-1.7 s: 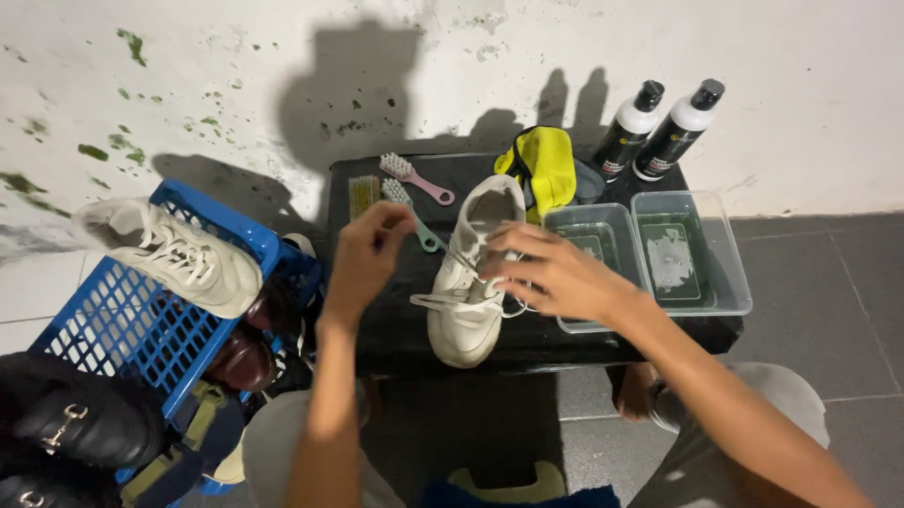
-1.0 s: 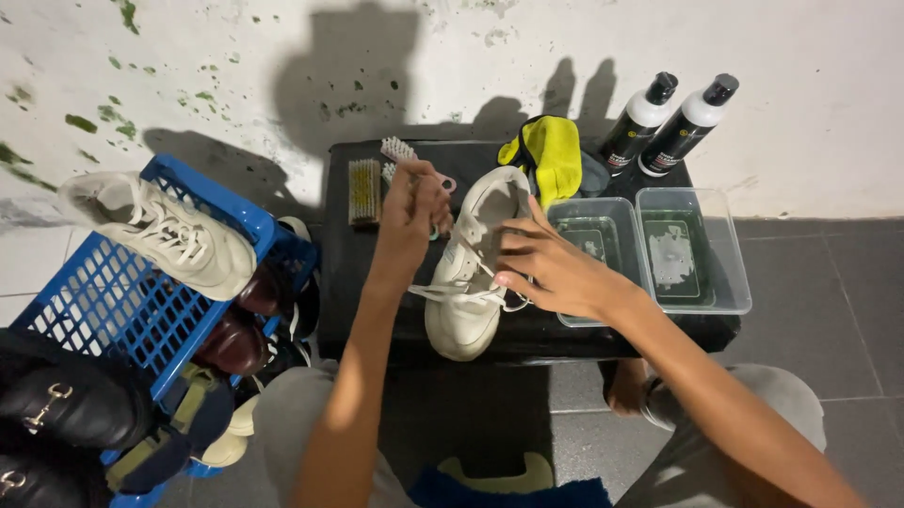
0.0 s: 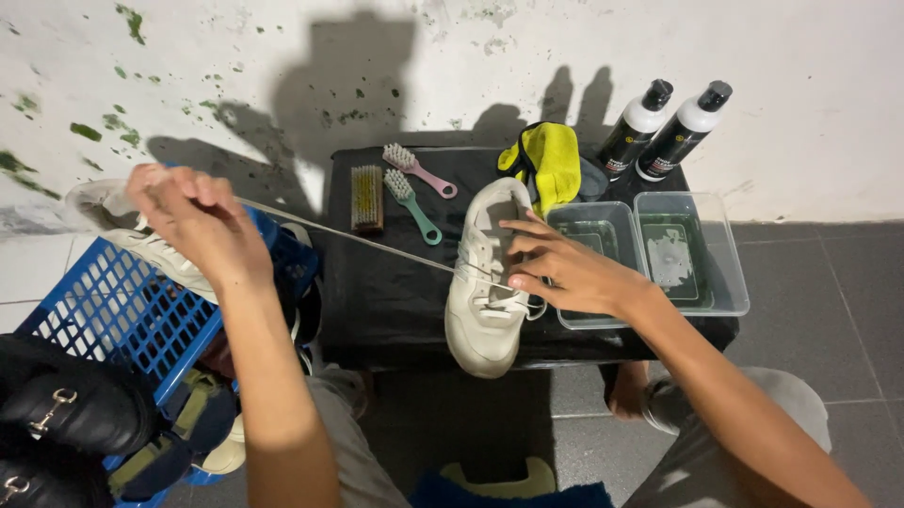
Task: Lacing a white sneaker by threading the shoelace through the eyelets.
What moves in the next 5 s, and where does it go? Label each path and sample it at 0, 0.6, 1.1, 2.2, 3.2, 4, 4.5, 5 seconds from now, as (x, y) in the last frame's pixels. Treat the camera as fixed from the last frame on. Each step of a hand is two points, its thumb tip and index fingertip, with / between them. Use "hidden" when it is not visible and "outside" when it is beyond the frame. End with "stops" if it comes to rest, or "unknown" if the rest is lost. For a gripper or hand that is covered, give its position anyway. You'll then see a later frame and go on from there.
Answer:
white shoelace: (421, 260) (435, 272) (468, 285) (496, 210) (486, 243) (454, 305) (474, 297) (478, 302)
left hand: (155, 174)/(155, 176) (190, 160)/(202, 159) (267, 59)/(261, 43) (470, 149)/(579, 185) (480, 231)/(480, 104) (439, 234)/(435, 234) (452, 262)/(460, 261) (462, 298)/(458, 295)
right hand: (509, 284)/(528, 289) (526, 325)/(533, 312) (541, 272)/(525, 267) (562, 41)/(567, 26) (525, 190)/(515, 187) (485, 280)/(482, 279) (523, 213)/(515, 199) (484, 275)/(502, 269)

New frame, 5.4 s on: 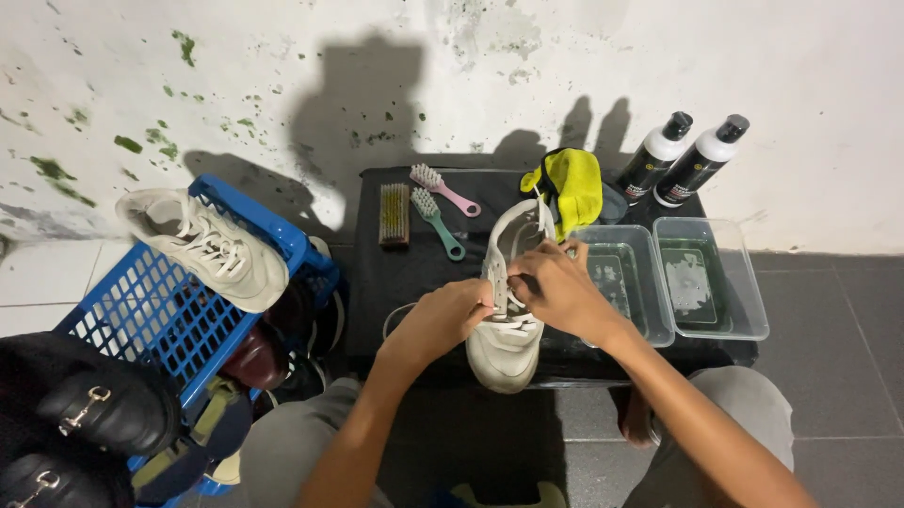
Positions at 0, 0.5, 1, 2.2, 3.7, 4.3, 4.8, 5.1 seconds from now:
left hand: (488, 315)/(481, 315) (489, 310)/(483, 314) (488, 311)/(481, 310) (479, 320)/(472, 316) (494, 312)/(482, 317) (492, 304)/(485, 312) (483, 293)/(488, 309) (484, 297)/(489, 309)
right hand: (513, 282)/(514, 290) (513, 297)/(509, 302) (509, 307)/(505, 302) (501, 307)/(507, 309) (501, 311)/(511, 314) (506, 309)/(509, 309) (496, 301)/(494, 300) (493, 299)/(492, 303)

